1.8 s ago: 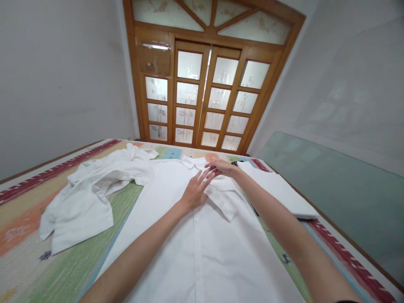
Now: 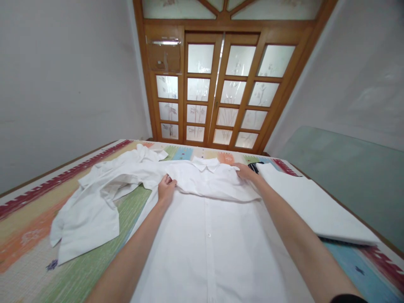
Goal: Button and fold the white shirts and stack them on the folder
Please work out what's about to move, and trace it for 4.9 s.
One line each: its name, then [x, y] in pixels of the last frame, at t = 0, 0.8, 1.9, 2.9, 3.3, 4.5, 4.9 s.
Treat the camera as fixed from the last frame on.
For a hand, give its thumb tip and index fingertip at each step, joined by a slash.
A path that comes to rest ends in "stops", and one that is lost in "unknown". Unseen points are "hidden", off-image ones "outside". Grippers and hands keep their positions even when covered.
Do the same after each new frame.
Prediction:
left hand: [176, 182]/[173, 172] [163, 170]/[168, 172] [162, 179]/[157, 170] [163, 180]/[166, 178] [163, 181]/[165, 180] [108, 167]/[109, 168] [176, 165]/[176, 169]
right hand: [238, 171]/[229, 168] [243, 168]/[241, 166] unknown

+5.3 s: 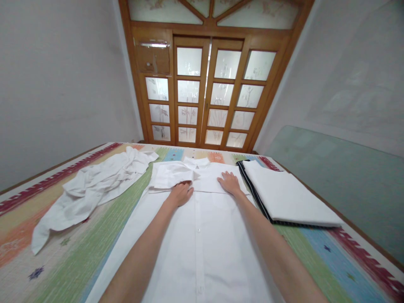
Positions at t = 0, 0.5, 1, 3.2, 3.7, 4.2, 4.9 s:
left hand: [192, 189]/[189, 190] [191, 194]/[191, 197] [189, 190]/[190, 184] [162, 165]/[160, 164] [182, 182]/[180, 174] [171, 191]/[175, 185] [153, 190]/[155, 192]
right hand: [219, 178]/[222, 174] [182, 178]/[181, 170] [227, 168]/[223, 171] unknown

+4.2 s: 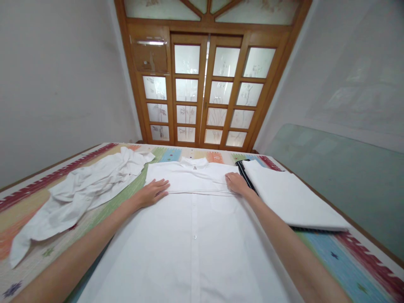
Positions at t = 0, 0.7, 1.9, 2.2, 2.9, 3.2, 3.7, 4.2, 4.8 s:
white button-up shirt: [194, 224] [194, 222] [195, 225] [195, 225] [195, 226] [195, 225] [195, 226] [193, 227] [193, 237]
left hand: [166, 194]/[171, 187] [147, 192]/[150, 195] [141, 194]/[143, 196] [155, 182]/[155, 185] [173, 191]/[168, 177] [166, 189]/[162, 178] [165, 186]/[161, 177] [165, 185]/[163, 177] [153, 228]/[157, 208]
right hand: [226, 178]/[224, 177] [239, 178]/[236, 172] [239, 182]/[235, 179] [219, 180]/[218, 175] [220, 181]/[220, 175] [221, 180]/[222, 175] [216, 193]/[223, 181] [217, 190]/[223, 181] [231, 228]/[229, 209]

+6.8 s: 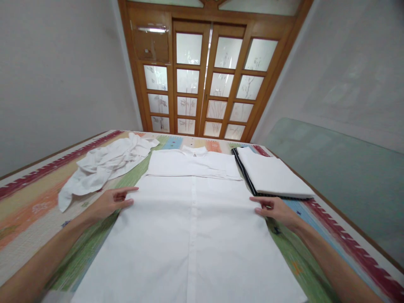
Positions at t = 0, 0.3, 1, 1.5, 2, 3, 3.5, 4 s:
white button-up shirt: [193, 209] [194, 208] [193, 209] [193, 208] [193, 210] [192, 191] [193, 185] [192, 184]
left hand: [137, 200]/[137, 191] [137, 200]/[136, 196] [138, 187]/[133, 192] [140, 187]/[137, 191] [132, 198]/[124, 194] [139, 180]/[135, 179] [137, 177]/[134, 169] [133, 191]/[132, 190]
right hand: [254, 209]/[249, 201] [253, 203]/[252, 203] [255, 193]/[255, 198] [248, 194]/[247, 196] [252, 205]/[254, 199] [248, 187]/[250, 183] [252, 185]/[253, 177] [259, 198]/[260, 191]

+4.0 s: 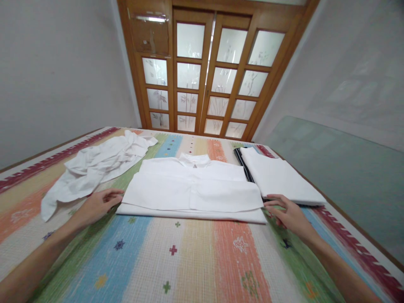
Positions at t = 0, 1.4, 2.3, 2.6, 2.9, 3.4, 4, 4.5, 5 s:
white button-up shirt: [193, 189] [193, 202] stops
left hand: [126, 198]/[126, 196] [118, 222]/[110, 217] [132, 186]/[135, 179] [139, 174]/[139, 169] [135, 187]/[139, 171] [138, 167]/[139, 165] [135, 188]/[134, 184] [132, 194]/[125, 203] [126, 197]/[116, 212]
right hand: [266, 206]/[267, 197] [270, 238]/[271, 217] [265, 200]/[263, 196] [258, 185]/[257, 182] [262, 202]/[254, 194] [256, 176]/[255, 174] [252, 200]/[251, 197] [260, 212]/[257, 205] [261, 208]/[259, 203]

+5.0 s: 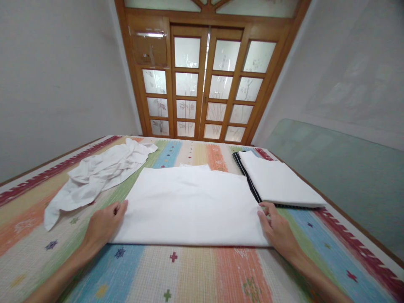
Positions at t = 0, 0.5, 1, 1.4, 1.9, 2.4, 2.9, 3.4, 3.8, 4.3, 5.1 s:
left hand: [127, 204]/[117, 219] [127, 209]/[123, 214] [126, 212]/[123, 210] [147, 201]/[145, 197] [197, 205]/[201, 193] [164, 185]/[161, 176] [161, 184]/[156, 177] [196, 205]/[196, 192] [202, 218]/[199, 200] [206, 228]/[205, 207] [194, 193]/[191, 181]
right hand: [260, 211]/[258, 206] [261, 215]/[259, 210] [260, 219]/[258, 216] [238, 212]/[237, 209] [196, 205]/[195, 190] [222, 187]/[229, 180] [226, 187]/[236, 181] [191, 187]/[187, 180] [190, 182]/[191, 173] [190, 179]/[195, 171] [197, 172]/[205, 165]

